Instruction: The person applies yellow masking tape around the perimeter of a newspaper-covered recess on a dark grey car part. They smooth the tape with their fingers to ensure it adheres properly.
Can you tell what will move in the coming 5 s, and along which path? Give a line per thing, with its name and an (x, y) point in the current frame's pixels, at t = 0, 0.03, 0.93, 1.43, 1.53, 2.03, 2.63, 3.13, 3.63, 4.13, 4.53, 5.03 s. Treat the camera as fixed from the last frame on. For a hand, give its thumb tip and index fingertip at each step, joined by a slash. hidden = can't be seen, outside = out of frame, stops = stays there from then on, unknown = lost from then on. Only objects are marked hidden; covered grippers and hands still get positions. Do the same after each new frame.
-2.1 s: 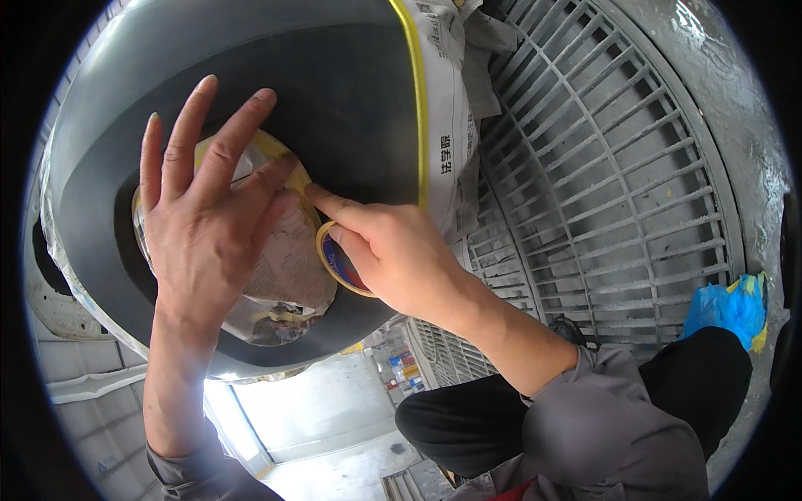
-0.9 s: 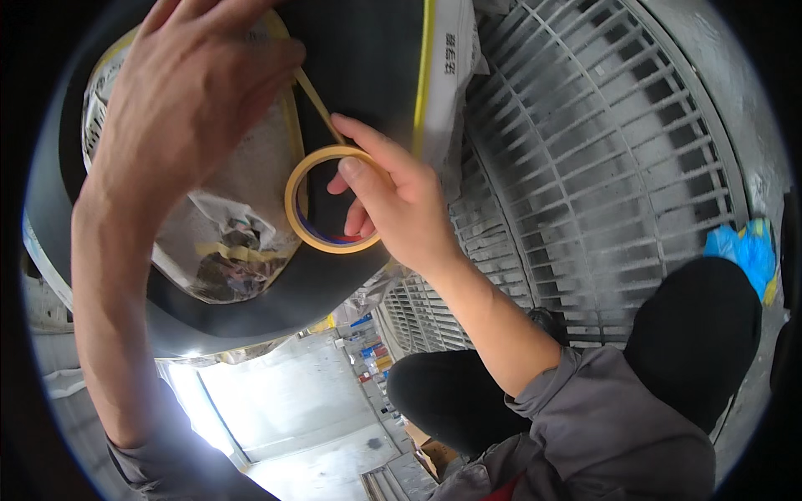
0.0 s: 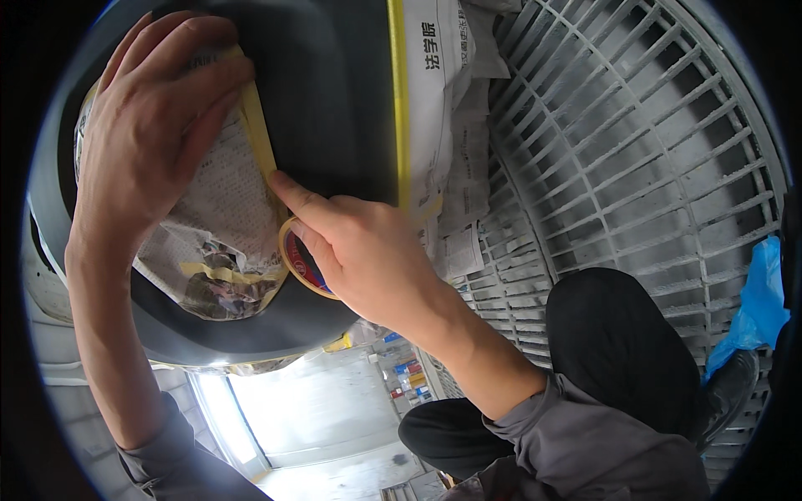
roll of yellow masking tape: (313, 257) (312, 258) (304, 256) (301, 250) (299, 253) (330, 286) (321, 297) stops
left hand: (194, 93)/(209, 64) (195, 94)/(211, 65) (222, 156)/(240, 119) (256, 209)/(251, 157) (266, 224)/(256, 165) (243, 205)/(256, 160) (249, 209)/(251, 161) (262, 229)/(257, 173) (282, 261)/(280, 223) (266, 220)/(258, 179) (230, 139)/(234, 93) (222, 125)/(237, 85)
right hand: (301, 226)/(278, 174) (300, 226)/(277, 174) (295, 228)/(282, 175) (298, 226)/(286, 174) (297, 224)/(283, 175) (334, 267)/(316, 228) (311, 277)/(296, 228) stops

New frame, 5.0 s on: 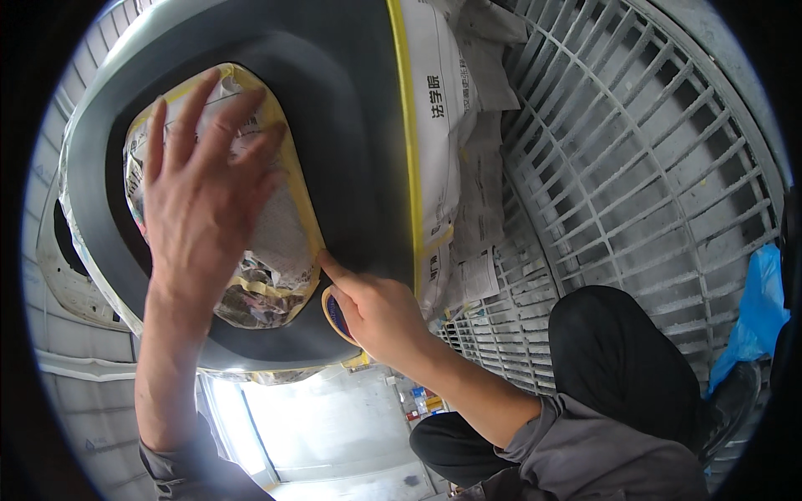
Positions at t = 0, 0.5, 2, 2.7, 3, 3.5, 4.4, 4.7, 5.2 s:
roll of yellow masking tape: (345, 314) (344, 316) (346, 316) (345, 316) (349, 315) (402, 282) (379, 291) (372, 294) (351, 315)
left hand: (260, 159)/(273, 125) (251, 116)/(261, 100) (260, 125)/(268, 107) (317, 280)/(326, 250) (330, 369)/(326, 360) (400, 328)/(401, 303) (406, 321)/(404, 300) (412, 335)/(425, 324) (363, 166)/(342, 178)
right hand: (334, 291)/(321, 251) (334, 290)/(323, 254) (332, 290)/(320, 254) (340, 286)/(324, 257) (342, 282)/(330, 246) (378, 249)/(411, 191) (371, 322)/(367, 315) (362, 310)/(365, 310) (337, 315)/(337, 309)

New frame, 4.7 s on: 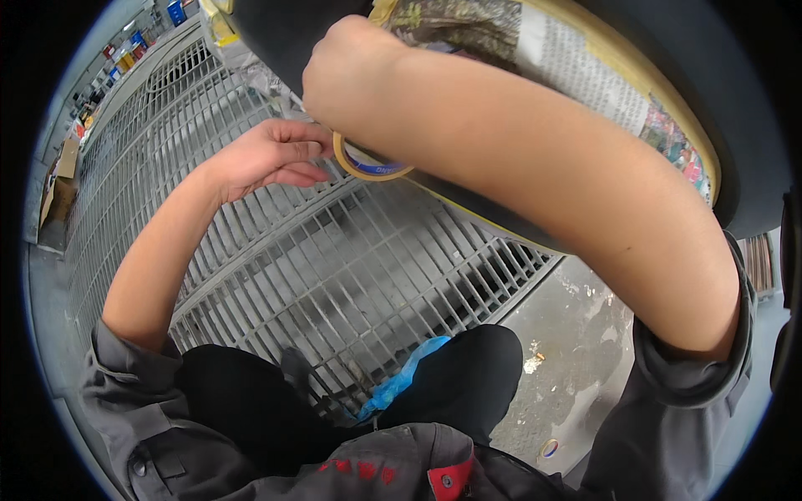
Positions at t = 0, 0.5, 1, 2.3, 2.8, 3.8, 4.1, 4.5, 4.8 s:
roll of yellow masking tape: (376, 150) (366, 148) (329, 137) (286, 100) (272, 103) (298, 68) (296, 69) (301, 70) (326, 33)
left hand: (309, 167)/(318, 170) (501, 220)/(502, 194) (524, 219)/(494, 166) (526, 215)/(491, 163) (518, 210)/(481, 158) (512, 207)/(479, 154) (504, 204)/(471, 154) stops
right hand: (355, 133)/(342, 119) (364, 123)/(366, 116) (329, 117)/(333, 112) (285, 101)/(288, 98) (272, 106)/(276, 104) (299, 65)/(308, 77) (298, 70)/(307, 80) (298, 61)/(309, 70) (320, 23)/(333, 36)

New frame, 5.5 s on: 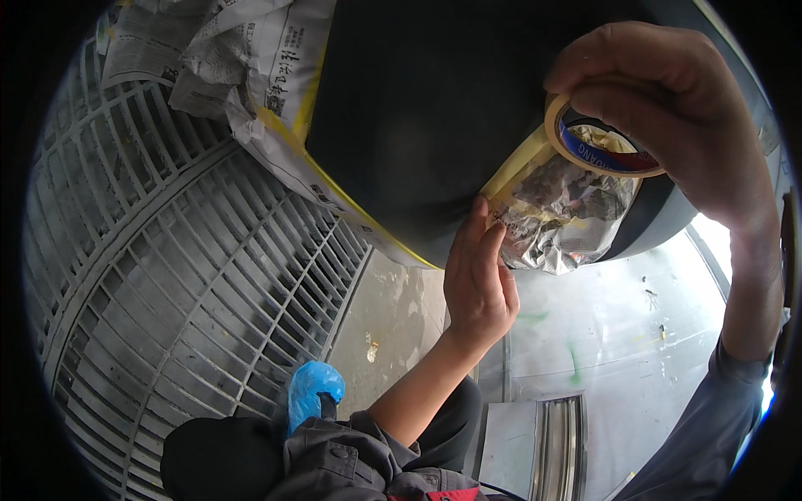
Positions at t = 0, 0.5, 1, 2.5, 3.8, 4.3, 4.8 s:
roll of yellow masking tape: (609, 129) (646, 159) (644, 140) (655, 152) stops
left hand: (492, 255)/(498, 220) (491, 257)/(497, 214) (490, 254)/(495, 217) (487, 246)/(496, 209) (498, 237)/(511, 199) (505, 235)/(521, 192) (515, 232)/(529, 188)
right hand: (596, 90)/(565, 89) (632, 121)/(616, 126) (619, 103)/(593, 104) (619, 104)/(603, 106) (613, 97)/(597, 96) (613, 104)/(603, 103) (608, 103)/(605, 102)

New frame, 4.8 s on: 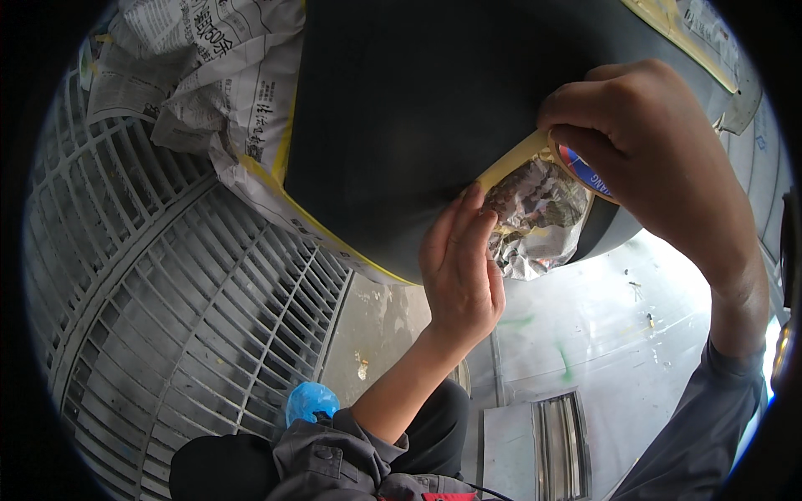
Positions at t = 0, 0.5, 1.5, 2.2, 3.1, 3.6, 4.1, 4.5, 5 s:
left hand: (479, 245)/(487, 205) (491, 243)/(498, 196) (501, 235)/(512, 185) (504, 221)/(501, 172) (539, 217)/(512, 147) (542, 219)/(514, 145) (541, 217)/(515, 146) (540, 215)/(516, 145) (508, 205)/(518, 145)
right hand: (542, 127)/(540, 125) (557, 120)/(562, 122) (569, 142)/(574, 137) (600, 159)/(571, 139) (602, 162)/(568, 143) (609, 178)/(571, 152) (607, 193)/(565, 156) (608, 195)/(565, 157) (602, 191)/(557, 156)

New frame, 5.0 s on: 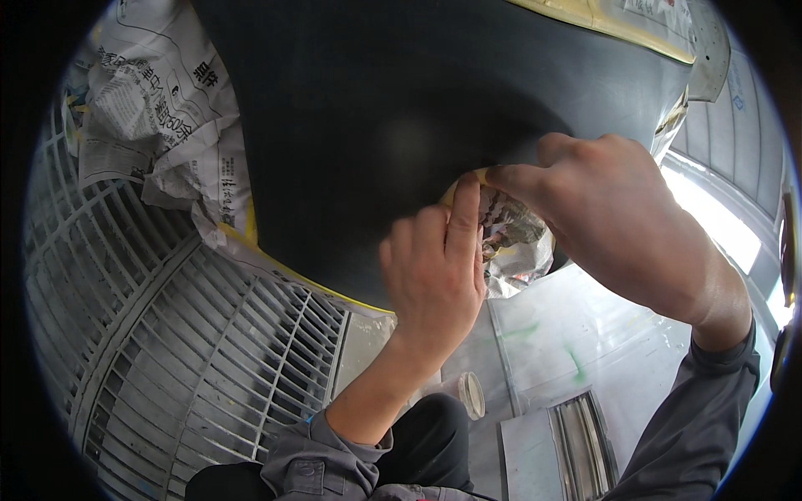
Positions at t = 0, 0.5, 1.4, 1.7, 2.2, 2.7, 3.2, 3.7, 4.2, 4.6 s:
roll of yellow masking tape: hidden hidden (561, 227) (559, 224) (558, 230) hidden hidden hidden (563, 219) (473, 380)
left hand: (471, 232)/(468, 174) (465, 230)/(472, 172) (449, 231)/(469, 168) (450, 228)/(471, 167) (443, 229)/(473, 167) (452, 234)/(485, 173) (453, 230)/(493, 175) (452, 229)/(497, 177) (467, 230)/(511, 182) (451, 217)/(495, 171)
right hand: (558, 204)/(506, 178) (535, 192)/(507, 180) (561, 215)/(531, 186) (563, 210)/(528, 175) (567, 219)/(532, 181) (563, 220)/(524, 181) (572, 235)/(535, 193) (567, 226)/(529, 184) (543, 269)/(530, 242) (469, 376)/(463, 364)

